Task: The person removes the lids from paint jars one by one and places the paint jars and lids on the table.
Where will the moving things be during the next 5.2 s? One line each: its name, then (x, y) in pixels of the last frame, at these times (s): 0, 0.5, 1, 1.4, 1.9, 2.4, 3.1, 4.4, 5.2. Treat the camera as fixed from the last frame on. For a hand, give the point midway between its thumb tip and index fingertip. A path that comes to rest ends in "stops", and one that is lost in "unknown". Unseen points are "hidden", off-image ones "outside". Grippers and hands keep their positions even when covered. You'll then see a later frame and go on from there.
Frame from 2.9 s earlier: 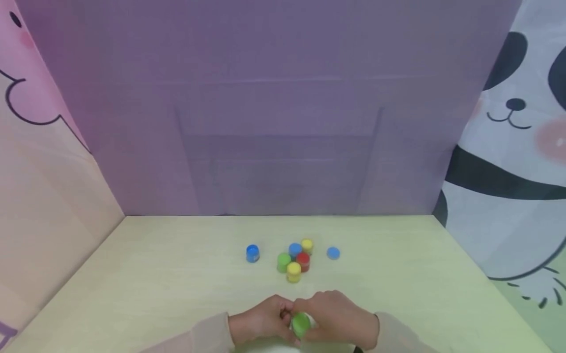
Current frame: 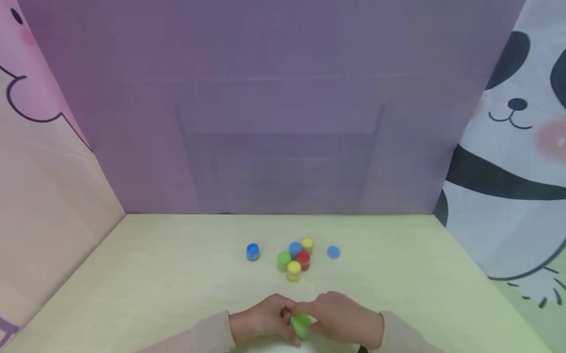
green paint jar: (301, 331) (301, 327) (301, 328) (300, 328) (300, 328) (301, 325) (285, 307) (241, 267) (233, 255)
green jar lid: (301, 323) (301, 320) (301, 320) (301, 320) (305, 313) (313, 304) (331, 282) (349, 253) (348, 254)
left hand: (305, 329) (303, 328) (304, 328) (305, 329) (303, 330) (304, 328) (289, 310) (245, 267) (237, 256)
right hand: (302, 325) (300, 328) (303, 327) (304, 326) (307, 318) (315, 306) (334, 283) (351, 257) (339, 255)

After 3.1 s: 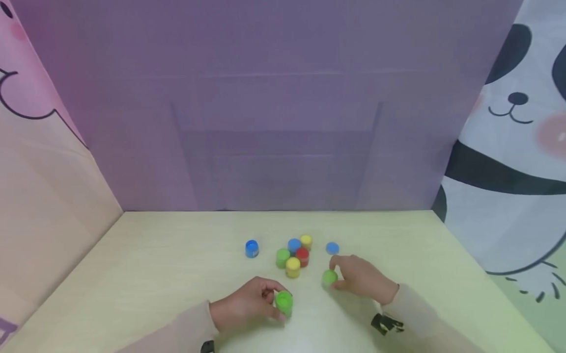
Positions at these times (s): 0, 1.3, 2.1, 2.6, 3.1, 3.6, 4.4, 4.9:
green paint jar: (284, 304) (240, 265) (232, 253) (235, 250) stops
green jar lid: (330, 278) (348, 250) stops
yellow paint jar: (293, 272) (293, 272) (293, 272) (293, 272) (292, 270) (293, 270) (300, 279) (300, 301)
yellow jar lid: (293, 263) (293, 263) (293, 263) (293, 263) (293, 262) (293, 263) (300, 272) (300, 293)
left hand: (289, 307) (244, 265) (236, 253) (238, 251) (238, 251) (239, 251) (235, 234) (263, 251)
right hand: (333, 280) (350, 253) (338, 251) (301, 265) (295, 267) (294, 267) (299, 274) (299, 296)

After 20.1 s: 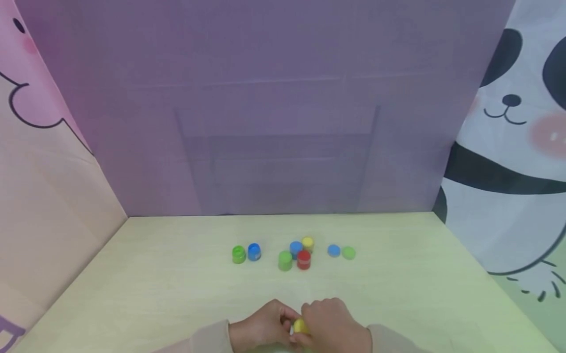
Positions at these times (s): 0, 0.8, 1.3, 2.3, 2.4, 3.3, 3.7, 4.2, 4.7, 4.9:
yellow paint jar: hidden (302, 340) (301, 339) (300, 337) (301, 338) (301, 337) (300, 336) (302, 334) (301, 329) (298, 323)
yellow jar lid: (301, 327) (301, 330) (302, 327) (302, 327) (302, 328) (301, 327) (301, 327) (308, 319) (324, 299) (330, 290)
right hand: (302, 335) (306, 334) (302, 333) (306, 332) (306, 332) (303, 335) (308, 332) (314, 325) (327, 302) (333, 293)

